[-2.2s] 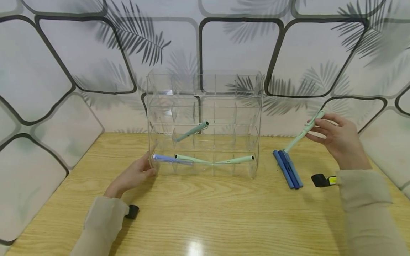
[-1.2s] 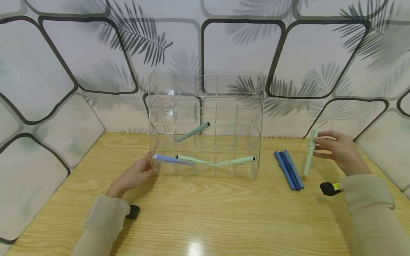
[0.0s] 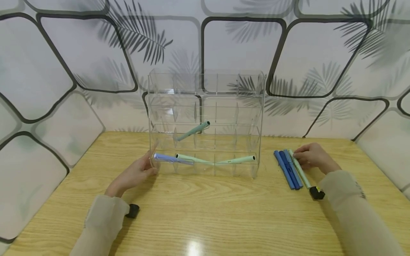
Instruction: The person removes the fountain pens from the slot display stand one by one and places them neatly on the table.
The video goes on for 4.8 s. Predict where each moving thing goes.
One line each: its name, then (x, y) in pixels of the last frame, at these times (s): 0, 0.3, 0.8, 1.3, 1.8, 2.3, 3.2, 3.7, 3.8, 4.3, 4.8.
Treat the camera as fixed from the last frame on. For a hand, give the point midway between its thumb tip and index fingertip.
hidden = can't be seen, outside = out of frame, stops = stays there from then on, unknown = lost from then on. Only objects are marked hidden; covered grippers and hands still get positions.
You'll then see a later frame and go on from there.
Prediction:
right hand: (294, 154) (297, 150) (294, 135) (281, 126) (257, 121) (234, 122) (212, 125) (204, 126) (202, 127) (201, 125) (207, 119)

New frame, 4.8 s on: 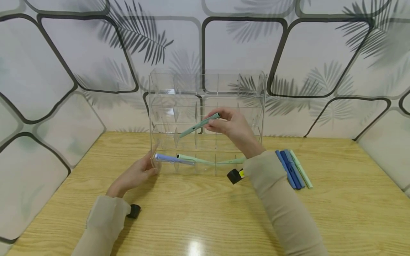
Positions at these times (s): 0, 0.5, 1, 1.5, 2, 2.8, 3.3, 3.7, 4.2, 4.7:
teal fountain pen: (200, 125) (215, 119) (229, 119) (248, 122) (277, 124) (304, 137) (314, 147) (314, 161) (306, 170) (305, 171)
right hand: (208, 120) (224, 111) (240, 108) (259, 103) (291, 106) (311, 116) (314, 128) (309, 142) (301, 154) unknown

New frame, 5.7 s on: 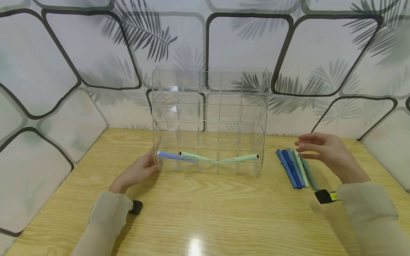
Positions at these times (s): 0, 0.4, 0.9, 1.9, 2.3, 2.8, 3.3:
light green fountain pen: (240, 159) (240, 159) (240, 159) (240, 159) (237, 159) (239, 158) (249, 151)
right hand: (297, 142) (289, 145) (277, 150) (252, 158) (245, 158) (246, 156) (260, 149)

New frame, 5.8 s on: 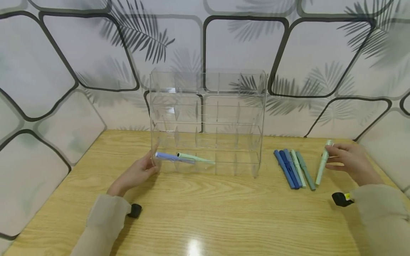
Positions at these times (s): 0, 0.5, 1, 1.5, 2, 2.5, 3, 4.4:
light green fountain pen: (324, 163) (316, 169) (313, 169) stops
right hand: (322, 149) (313, 155) unknown

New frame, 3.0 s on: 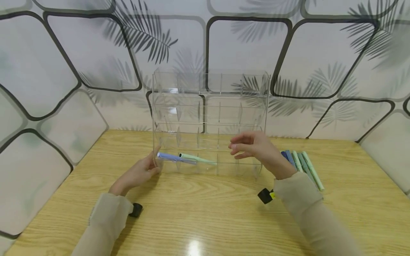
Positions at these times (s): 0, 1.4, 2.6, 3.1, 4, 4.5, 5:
light green fountain pen: (198, 159) (198, 159) (198, 155) (206, 148) (235, 141) (268, 138) (299, 142)
right hand: (231, 144) (203, 151) (194, 156) (203, 146) (237, 138) (270, 135) (300, 139)

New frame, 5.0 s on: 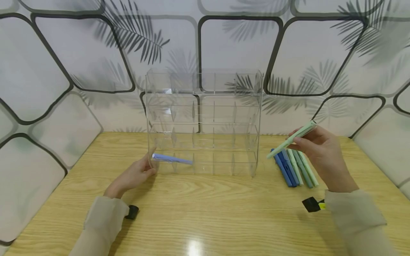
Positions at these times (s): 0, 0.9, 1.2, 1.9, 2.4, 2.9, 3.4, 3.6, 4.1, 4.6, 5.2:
light green fountain pen: (291, 139) (331, 152) (327, 161) (317, 167) (312, 165) stops
right hand: (293, 137) (330, 142) (320, 149) (310, 155) unknown

